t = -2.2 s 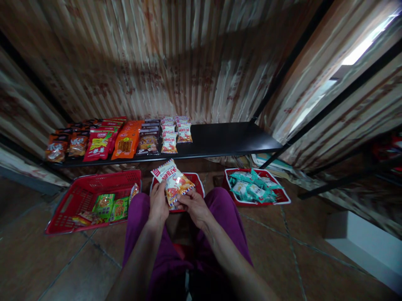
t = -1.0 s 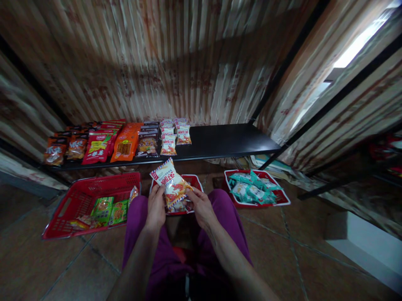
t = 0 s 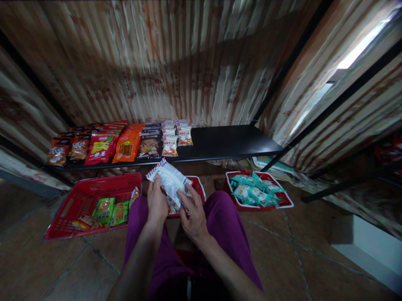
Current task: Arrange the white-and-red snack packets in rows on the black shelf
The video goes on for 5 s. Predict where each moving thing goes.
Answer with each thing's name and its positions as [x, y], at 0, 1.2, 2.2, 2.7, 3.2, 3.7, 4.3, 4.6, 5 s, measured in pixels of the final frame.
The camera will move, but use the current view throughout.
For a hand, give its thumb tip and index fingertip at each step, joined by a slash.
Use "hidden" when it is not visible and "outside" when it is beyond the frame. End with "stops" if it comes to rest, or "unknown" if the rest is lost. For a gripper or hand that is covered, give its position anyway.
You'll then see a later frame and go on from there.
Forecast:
white-and-red snack packet: [170, 181] [172, 186] [172, 195] [180, 199] [177, 191] [172, 188] [171, 187] [170, 187] [173, 184]
left hand: [159, 175]/[161, 173] [155, 174]/[159, 178] [156, 177]/[158, 181] [166, 182]/[170, 183] [175, 193]/[174, 185] [171, 189]/[170, 185] [174, 190]/[170, 184] [168, 188]/[168, 183] [162, 187]/[166, 182]
right hand: [184, 207]/[180, 191] [181, 199]/[181, 195] [194, 189]/[189, 188] [186, 180]/[185, 182] [186, 177]/[186, 173] [181, 186]/[182, 180] [182, 192]/[174, 184] [175, 196]/[173, 183] [172, 201]/[175, 180]

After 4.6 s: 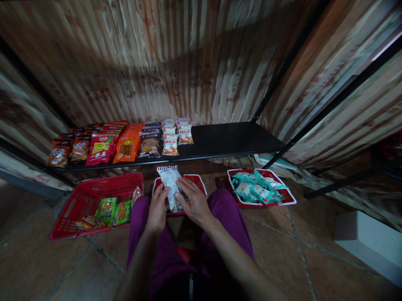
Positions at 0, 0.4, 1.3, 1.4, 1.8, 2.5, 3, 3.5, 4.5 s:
white-and-red snack packet: [171, 186] [174, 183] [182, 181] [183, 181] [185, 181] [191, 174] [194, 142] [190, 138] [188, 139]
left hand: [168, 187]/[168, 183] [163, 187]/[166, 181] [174, 191]/[173, 188] [177, 193]/[175, 188] [179, 195]/[175, 189] [183, 182]/[183, 181] [190, 153]/[185, 148] [189, 149]/[185, 141] [188, 152]/[184, 142]
right hand: [176, 195]/[173, 182] [172, 200]/[175, 179] [189, 186]/[187, 183] [189, 185]/[187, 183] [190, 185]/[188, 184] [197, 176]/[193, 175] [199, 145]/[199, 144] [195, 142]/[195, 141] [193, 143]/[192, 143]

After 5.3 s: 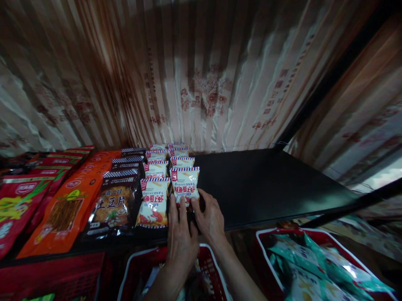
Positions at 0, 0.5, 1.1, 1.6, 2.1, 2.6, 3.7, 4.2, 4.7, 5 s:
left hand: [188, 222]/[182, 197] [186, 221]/[183, 198] [187, 227]/[185, 201] [187, 230]/[189, 203] [187, 241]/[190, 212] [186, 234]/[187, 207] [157, 231]/[156, 206] [159, 227]/[155, 205] [156, 225]/[153, 203] [155, 225]/[152, 203]
right hand: [195, 198]/[197, 189] [195, 197]/[198, 184] [194, 198]/[198, 182] [193, 198]/[200, 182] [192, 196]/[196, 182] [195, 193]/[197, 181] [159, 211]/[161, 196] [158, 212]/[157, 195] stops

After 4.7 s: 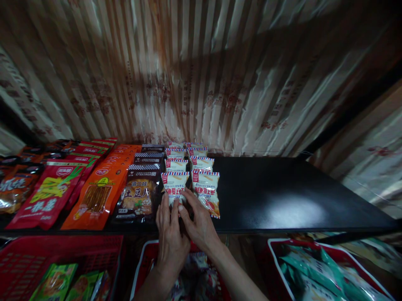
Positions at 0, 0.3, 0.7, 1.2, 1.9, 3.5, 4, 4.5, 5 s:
left hand: [178, 219]/[177, 199] [177, 219]/[176, 198] [176, 219]/[176, 199] [178, 218]/[176, 198] [184, 221]/[186, 199] [202, 230]/[200, 205] [202, 235]/[206, 213] outside/[186, 279] unknown
right hand: [181, 206]/[178, 192] [181, 207]/[178, 193] [181, 208]/[178, 193] [182, 207]/[178, 193] [212, 194]/[208, 182] [214, 196]/[212, 189] [221, 197]/[221, 187] [206, 290]/[195, 278] [202, 280]/[191, 266]

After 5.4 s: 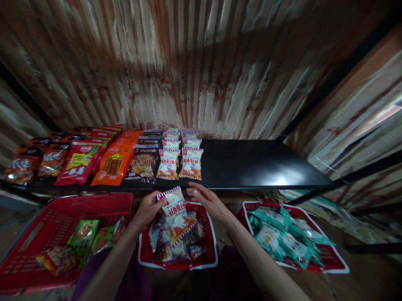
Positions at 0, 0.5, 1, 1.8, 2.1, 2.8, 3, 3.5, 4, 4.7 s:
white-and-red snack packet: [177, 213] [184, 249] outside outside outside outside outside outside outside outside
left hand: [168, 198]/[168, 200] [162, 228]/[163, 217] [107, 289]/[120, 249] outside/[160, 287] outside/[161, 275] outside outside outside/[166, 294] outside/[156, 287] outside/[155, 300]
right hand: [193, 192]/[188, 184] [211, 265]/[202, 227] outside/[196, 300] outside outside outside/[199, 296] [203, 297]/[200, 283] [200, 274]/[195, 256] [210, 271]/[209, 259] [194, 283]/[193, 255]

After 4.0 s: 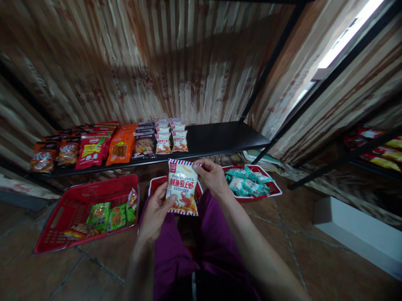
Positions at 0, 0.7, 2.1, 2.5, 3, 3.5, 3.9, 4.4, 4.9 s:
white-and-red snack packet: [182, 187] [181, 196] [165, 185] [167, 184] [170, 184] [164, 183] [159, 190] [166, 192] [169, 193]
left hand: [174, 195]/[171, 182] [173, 189]/[171, 184] [161, 182]/[158, 177] [163, 183]/[159, 177] [163, 183]/[160, 180] [156, 182]/[158, 178] [148, 181]/[151, 177] [149, 181]/[159, 177] [151, 181]/[151, 183]
right hand: [193, 166]/[193, 166] [187, 167]/[186, 165] [182, 194]/[181, 191] [187, 190]/[184, 189] [190, 187]/[186, 186] [181, 205]/[172, 197] [177, 213]/[177, 201] [177, 203]/[179, 203] [179, 207]/[180, 206]

